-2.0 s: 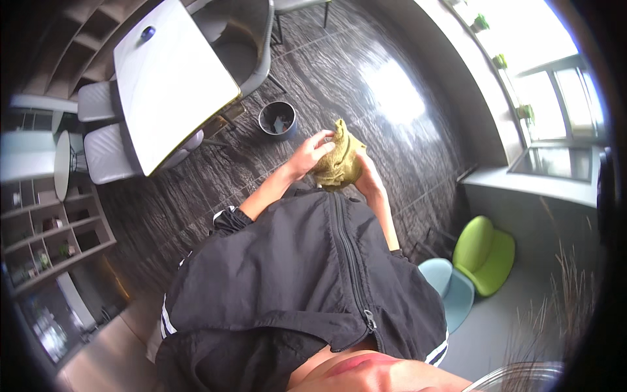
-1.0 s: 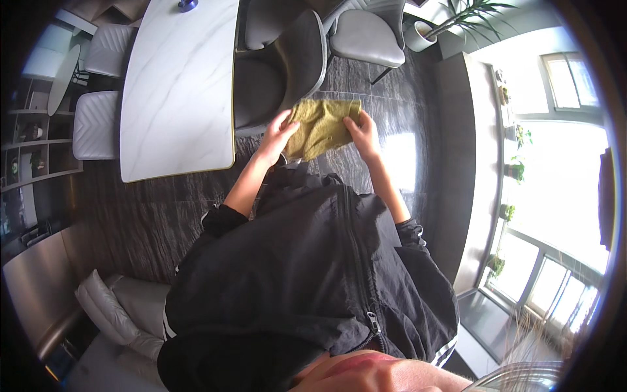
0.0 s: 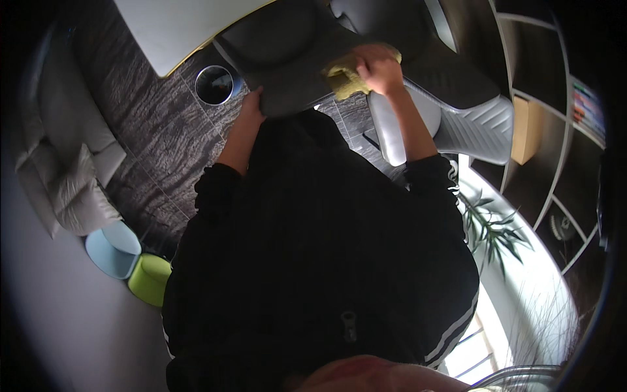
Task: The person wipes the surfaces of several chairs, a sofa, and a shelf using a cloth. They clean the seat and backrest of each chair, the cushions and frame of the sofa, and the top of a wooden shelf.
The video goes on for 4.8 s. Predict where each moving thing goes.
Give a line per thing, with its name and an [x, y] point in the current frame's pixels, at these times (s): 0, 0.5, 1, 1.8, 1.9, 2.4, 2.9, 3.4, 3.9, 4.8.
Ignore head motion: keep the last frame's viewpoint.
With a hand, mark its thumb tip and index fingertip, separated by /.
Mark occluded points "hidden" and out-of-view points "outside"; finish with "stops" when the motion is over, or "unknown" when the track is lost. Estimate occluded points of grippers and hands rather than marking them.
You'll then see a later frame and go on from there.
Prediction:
yellow-green cloth: [350, 75] [308, 79] [275, 90] [297, 72] [297, 72] [331, 61] [293, 73] [255, 66] [329, 40] [329, 85]
dark gray padded dining chair: [289, 59] [286, 50] [284, 57] [298, 56] [298, 59] [297, 54] [293, 57] [277, 53] [278, 56] [305, 89]
left hand: [261, 85]/[268, 83] [254, 84]/[263, 80] [256, 99]/[264, 92] [260, 105]/[248, 101] [259, 107]/[248, 103] [260, 107]/[249, 101] [261, 111]/[250, 107] [267, 107]/[253, 101] [271, 111]/[247, 108] [299, 175]/[282, 170]
right hand: [356, 60]/[357, 51] [260, 100]/[264, 85] [255, 88]/[258, 77] [301, 71]/[296, 65] [304, 71]/[297, 64] [338, 60]/[327, 50] [293, 78]/[289, 71] [254, 70]/[257, 65] [335, 42]/[330, 38] [334, 86]/[334, 78]

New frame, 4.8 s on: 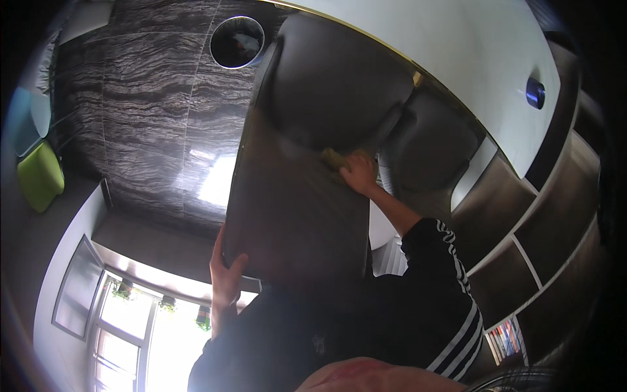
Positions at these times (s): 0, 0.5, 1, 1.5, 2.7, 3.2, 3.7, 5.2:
yellow-green cloth: [337, 160] [304, 40] [328, 99] [331, 63] [364, 124] [314, 133] [312, 70] [381, 207]
dark gray padded dining chair: [318, 152] [309, 150] [309, 150] [309, 150] [309, 150] [309, 150] [316, 152] [321, 103]
left hand: [245, 259]/[228, 228] [256, 66]/[258, 49] [311, 102]/[314, 76] [349, 88]/[348, 59] [356, 147]/[361, 125] [289, 139]/[289, 129] [239, 188]/[233, 164] [243, 129]/[247, 126]
right hand: [341, 167]/[347, 158] [300, 43]/[309, 28] [302, 113]/[298, 96] [333, 78]/[336, 61] [336, 137]/[346, 130] [295, 139]/[293, 134] [313, 78]/[318, 73] [386, 169]/[375, 160]

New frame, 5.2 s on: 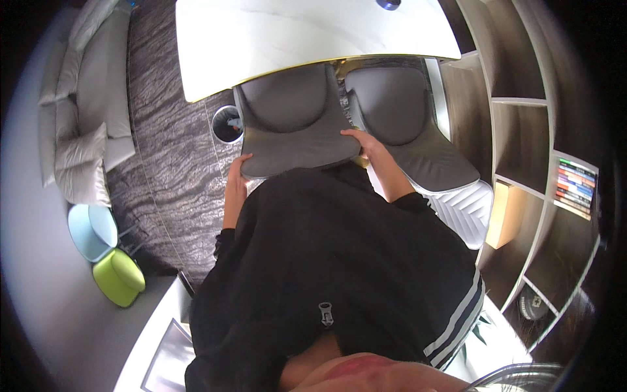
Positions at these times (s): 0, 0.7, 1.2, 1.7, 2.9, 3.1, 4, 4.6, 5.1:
yellow-green cloth: [363, 159] [355, 163] [379, 238] [430, 178] [429, 154] [387, 153] [425, 94] [381, 130] [398, 90]
dark gray padded dining chair: [294, 127] [290, 100] stops
left hand: [250, 154]/[254, 154] [249, 158]/[251, 155] [306, 161]/[307, 162] [401, 158]/[403, 163] [363, 102]/[347, 96] [375, 86]/[371, 75] [379, 85]/[377, 75] [375, 85]/[374, 76] [346, 72]/[344, 79]
right hand: [339, 130]/[339, 134] [359, 147]/[353, 149] [391, 237]/[387, 229] [425, 175]/[429, 168] [432, 155]/[430, 153] [397, 153]/[395, 150] [423, 100]/[428, 95] [376, 132]/[382, 123] [388, 80]/[391, 74]

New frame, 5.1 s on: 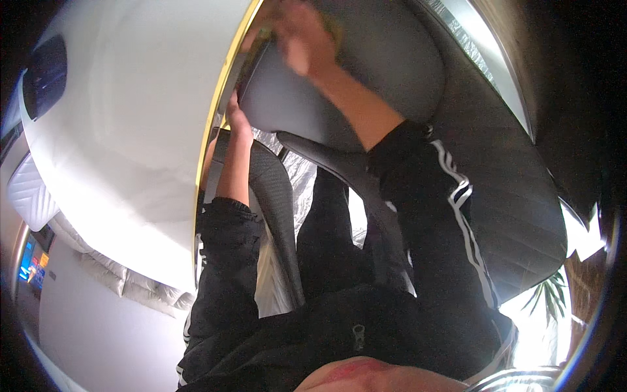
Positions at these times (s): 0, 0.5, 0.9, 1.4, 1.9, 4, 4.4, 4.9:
yellow-green cloth: [318, 27] [362, 128] [378, 67] [307, 141] [553, 242] [444, 162] [408, 193] [449, 182]
left hand: [224, 92]/[240, 86] [250, 86]/[245, 82] [261, 97]/[232, 95] [307, 143]/[294, 122] [384, 186]/[368, 176] [426, 124]/[408, 119] [427, 134]/[412, 120] [430, 135]/[417, 120]
right hand: [282, 33]/[274, 17] [354, 146]/[333, 140] [393, 56]/[385, 40] [319, 152]/[323, 130] [548, 262]/[553, 246] [426, 159]/[442, 143] [393, 194]/[408, 178] [445, 179]/[460, 171]

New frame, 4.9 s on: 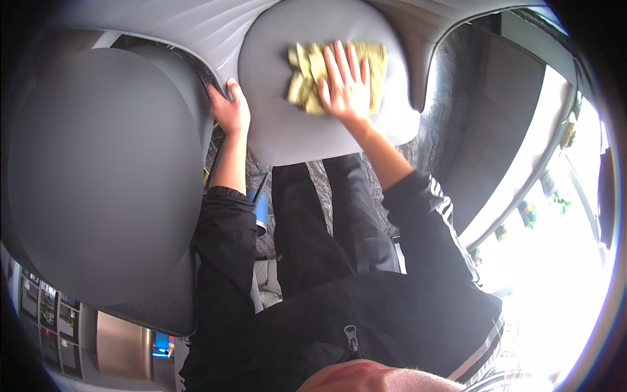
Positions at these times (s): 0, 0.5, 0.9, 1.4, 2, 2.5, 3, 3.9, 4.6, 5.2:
yellow-green cloth: [331, 76] [372, 78] [392, 53] hidden hidden [287, 7] [237, 74] outside outside [437, 159]
left hand: [231, 79]/[216, 82] [228, 82]/[212, 86] [226, 81]/[210, 85] [232, 82]/[215, 84] [231, 85]/[213, 87] [235, 84]/[216, 84] [243, 94]/[226, 85] [224, 93]/[213, 87] [234, 94]/[216, 86] [261, 194]/[264, 190]
right hand: [321, 80]/[328, 51] [374, 75]/[384, 49] [405, 63]/[401, 44] unknown

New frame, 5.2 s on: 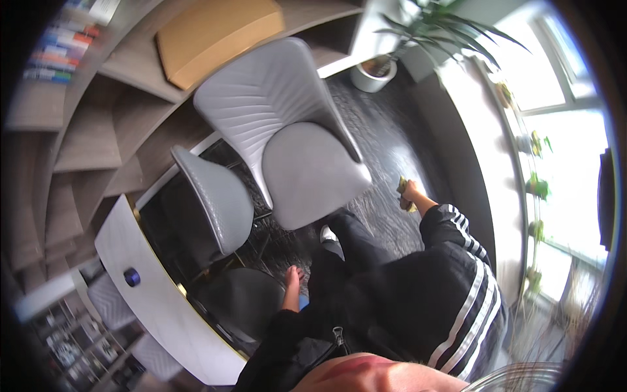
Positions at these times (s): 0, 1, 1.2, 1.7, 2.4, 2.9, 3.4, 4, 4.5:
yellow-green cloth: [405, 193] [504, 235] [511, 229] [501, 191] [489, 102] [448, 88] [466, 73] [464, 91] [450, 119]
left hand: [291, 264]/[294, 264] [501, 238]/[508, 226] [509, 226]/[521, 215] [495, 191]/[497, 179] [481, 92]/[483, 91] [440, 85]/[442, 79] [462, 74]/[464, 67] [459, 95]/[464, 89] [444, 121]/[450, 116]
right hand: [399, 195]/[404, 190] [506, 249]/[515, 228] [517, 243]/[525, 211] [502, 205]/[503, 194] [486, 113]/[490, 109] [442, 92]/[448, 88] [463, 77]/[468, 74] [462, 95]/[467, 93] [449, 121]/[454, 121]

